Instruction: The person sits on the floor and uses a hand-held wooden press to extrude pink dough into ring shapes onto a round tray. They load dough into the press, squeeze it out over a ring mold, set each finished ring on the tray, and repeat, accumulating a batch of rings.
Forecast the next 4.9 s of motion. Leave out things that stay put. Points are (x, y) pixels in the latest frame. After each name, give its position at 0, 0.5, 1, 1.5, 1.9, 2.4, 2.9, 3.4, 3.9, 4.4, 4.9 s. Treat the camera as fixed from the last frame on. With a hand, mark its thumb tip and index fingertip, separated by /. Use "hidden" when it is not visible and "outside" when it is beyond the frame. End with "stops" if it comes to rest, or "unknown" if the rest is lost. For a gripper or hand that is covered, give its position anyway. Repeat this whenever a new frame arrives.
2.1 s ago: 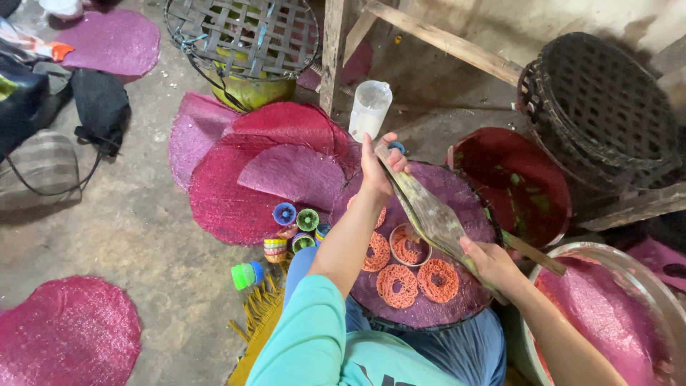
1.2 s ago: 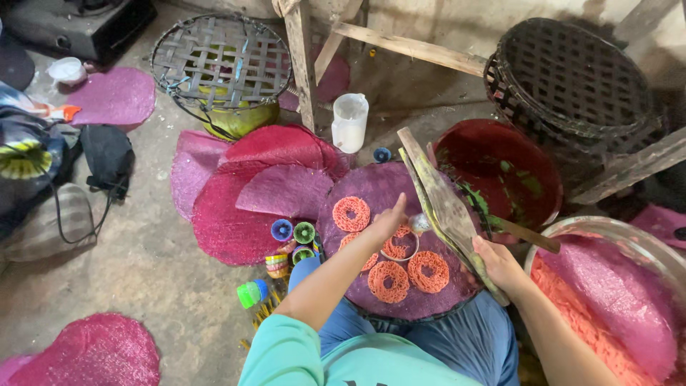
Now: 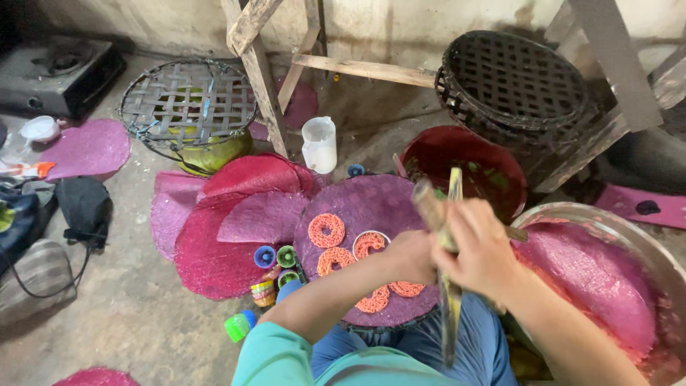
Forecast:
wooden press half with metal barrel: (451, 268) (404, 256) (396, 234) (413, 220) (403, 219) (413, 221) (407, 239) (491, 285) (460, 241) (492, 271) (447, 237)
wooden press half with white plunger: (438, 223) (586, 299) (499, 253) (505, 234) (491, 234) (494, 241) (464, 274) (501, 310) (468, 292) stops
wooden spatula for pink dough: (590, 366) (590, 366) (590, 366) (602, 358) (606, 354) (602, 332) (619, 345) (621, 294) (624, 297) (620, 311) (599, 281)
left hand: (447, 271)/(449, 257) (402, 269)/(407, 247) (422, 233)/(431, 233) (443, 237)/(439, 201) (441, 232)/(434, 198) (449, 240)/(442, 211) (437, 256)/(441, 238) (485, 297)/(497, 269) (473, 263)/(470, 238) (493, 278)/(489, 256) (464, 261)/(468, 238)
right hand: (435, 238)/(444, 214) (632, 260)/(662, 220) (537, 296)/(557, 266) (603, 359)/(603, 361) (585, 340)/(576, 331) (587, 315)/(575, 306) (614, 346)/(602, 340) (650, 311)/(627, 279) (635, 311)/(612, 273) (575, 307)/(550, 280) (591, 292)/(604, 274)

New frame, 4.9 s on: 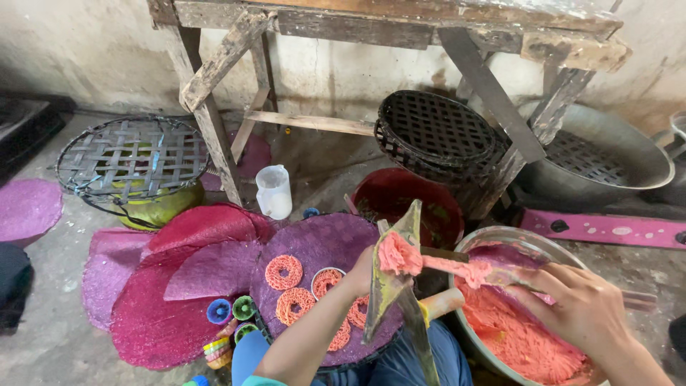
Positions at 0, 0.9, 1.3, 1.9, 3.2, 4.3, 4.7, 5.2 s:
wooden press half with metal barrel: (394, 261) (420, 273) (428, 267) (408, 263) (342, 237) (349, 289) (365, 294) (237, 252)
wooden press half with white plunger: (417, 315) (409, 300) (452, 319) (420, 319) (370, 319) (392, 254) (385, 233) (338, 269)
wooden spatula for pink dough: (514, 279) (515, 287) (456, 278) (468, 299) (441, 291) (449, 295) (488, 283) (474, 315)
left hand: (412, 281)/(412, 259) (429, 284)/(419, 262) (439, 273)/(428, 252) (418, 266)/(408, 247) (339, 261)/(347, 259) (340, 242)/(357, 236) (361, 280)/(357, 247) (273, 264)/(269, 248)
right hand: (512, 290)/(518, 274) (493, 293)/(472, 272) (466, 291)/(463, 279) (463, 303)/(475, 298) (452, 302)/(457, 288) (455, 307)/(461, 296) (498, 300)/(497, 288) (449, 305)/(447, 291)

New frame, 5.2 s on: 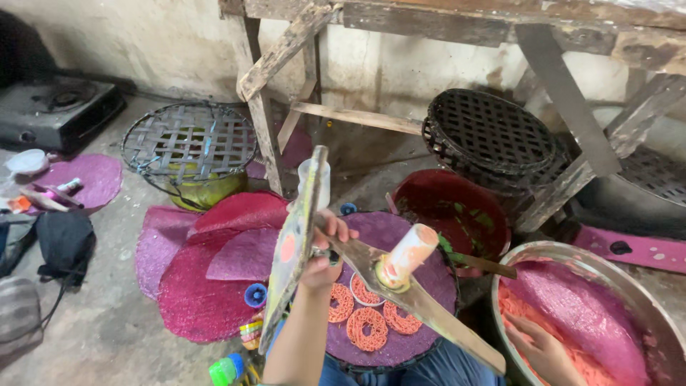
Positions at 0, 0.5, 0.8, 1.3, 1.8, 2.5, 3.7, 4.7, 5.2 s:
wooden press half with metal barrel: (293, 247) (338, 286) (351, 277) (362, 267) (374, 260) (377, 263) (271, 320) (247, 341) (254, 334)
wooden press half with white plunger: (392, 274) (434, 265) (397, 271) (390, 258) (409, 245) (397, 250) (245, 316) (213, 342) (217, 331)
white ring mold: (368, 288) (368, 288) (368, 288) (368, 288) (368, 288) (368, 288) (368, 285) (406, 270) (420, 279)
wooden spatula for pink dough: (527, 337) hidden hidden hidden hidden hidden (516, 366) stops
left hand: (327, 262)/(323, 246) (355, 295)/(356, 262) (359, 291)/(357, 265) (378, 279)/(366, 254) (312, 170)/(356, 161) (306, 182)/(331, 179) (262, 292)/(268, 284) (240, 316)/(249, 302) (269, 319)/(261, 301)
right hand: (497, 322)/(494, 306) (435, 292)/(426, 248) (399, 313)/(406, 252) (400, 302)/(401, 243) (446, 267)/(412, 278) (425, 271)/(429, 276) (382, 268)/(386, 265) (422, 261)/(424, 258) (432, 267)/(439, 266)

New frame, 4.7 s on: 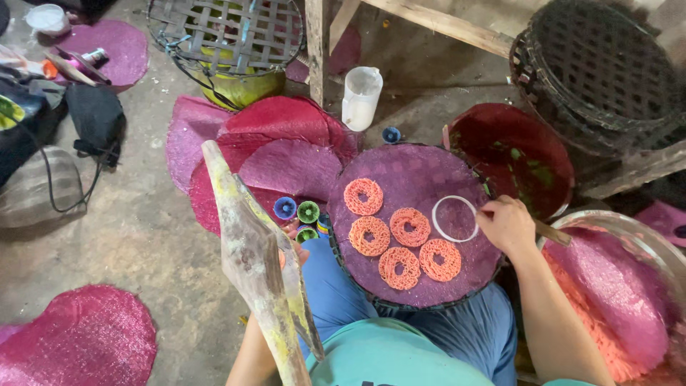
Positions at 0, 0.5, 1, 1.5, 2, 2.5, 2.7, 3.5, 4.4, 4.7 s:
wooden press half with metal barrel: (283, 263) (291, 258) (297, 262) (337, 274) (437, 260) (445, 272) (433, 274) (434, 276) hidden hidden
wooden press half with white plunger: (250, 257) (255, 249) (260, 252) (309, 250) (487, 255) (475, 261) (457, 261) (450, 267) (343, 235) (339, 240)
white ring mold: (456, 219) (467, 231) (419, 275) stops
left hand: (279, 239)/(287, 224) (308, 247)/(300, 225) (277, 239)/(299, 225) (340, 236)/(328, 212) (385, 174)/(435, 153) (381, 163)/(417, 157) (366, 167)/(401, 163) (363, 173)/(396, 179) (370, 249)/(362, 220) (363, 251)/(355, 225)
right hand: (477, 213)/(479, 210) (486, 222)/(493, 222) (499, 225)/(497, 227) (450, 336)/(444, 337) (527, 317)/(460, 294) (511, 282)/(480, 303) (493, 285)/(469, 310) (492, 298)/(486, 318) (455, 286)/(447, 279) (453, 288)/(443, 282)

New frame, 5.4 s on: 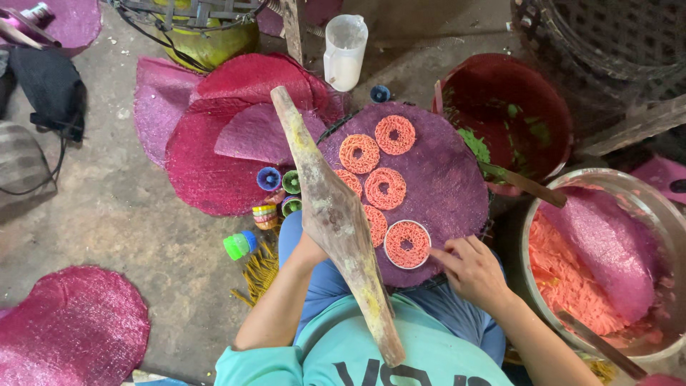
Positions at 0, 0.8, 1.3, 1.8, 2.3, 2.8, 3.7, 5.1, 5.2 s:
wooden press half with metal barrel: hidden hidden hidden hidden hidden (435, 194) (432, 185) (497, 179) (495, 180)
wooden press half with white plunger: (334, 219) (336, 221) (334, 218) (335, 214) (342, 213) (463, 189) (445, 177) (518, 176) (519, 175)
white ring mold: (407, 243) (406, 244) (408, 243) (432, 200) (426, 204) stops
left hand: (358, 230)/(347, 200) (360, 236)/(348, 202) (359, 234)/(350, 203) (359, 232)/(344, 195) (365, 239)/(352, 195) (381, 81)/(432, 70) (354, 65)/(403, 60) (427, 213)/(417, 181) (426, 200)/(419, 177)
right hand: (446, 267)/(431, 251) (441, 262)/(428, 245) (426, 231)/(431, 229) (452, 192)/(458, 190) (451, 195)/(466, 196) (499, 217)/(463, 243) (466, 191)/(457, 198) (538, 214)/(513, 227) (538, 221)/(513, 231)

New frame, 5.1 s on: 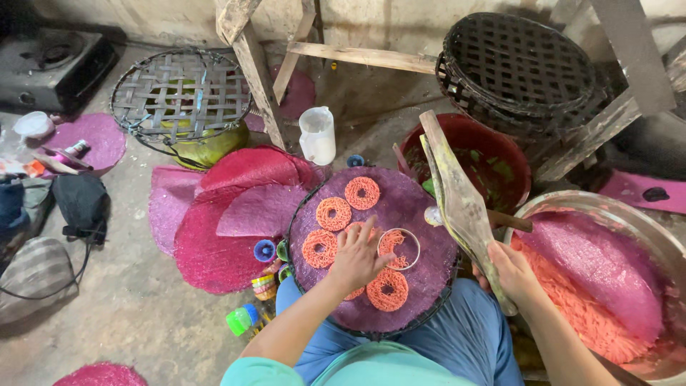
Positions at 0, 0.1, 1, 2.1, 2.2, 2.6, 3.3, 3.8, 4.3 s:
wooden press half with metal barrel: (448, 214) (445, 215) (460, 290) (423, 224) (428, 223) (437, 231) (459, 240) (485, 252) (460, 234)
wooden press half with white plunger: (464, 209) (464, 208) (537, 318) (510, 244) (514, 245) (517, 254) (479, 280) (500, 292) (472, 278)
wooden spatula for pink dough: (607, 364) (607, 364) hidden (645, 374) (670, 366) (623, 336) (653, 334) (613, 257) (587, 262)
left hand: (394, 254)/(381, 228) (388, 242)/(379, 223) (419, 294)/(424, 280) (459, 247)/(457, 212) (462, 249)/(460, 212) (468, 254)/(471, 225) (474, 255)/(472, 231) (484, 274)/(480, 245) (462, 250)/(453, 219)
right hand: (489, 239)/(473, 255) (490, 245)/(474, 258) (541, 301)/(552, 290) (635, 363)/(635, 366) (657, 349)/(656, 348) (606, 323)/(590, 313) (665, 350)/(651, 333) (558, 274)/(544, 253) (616, 295)/(622, 251)

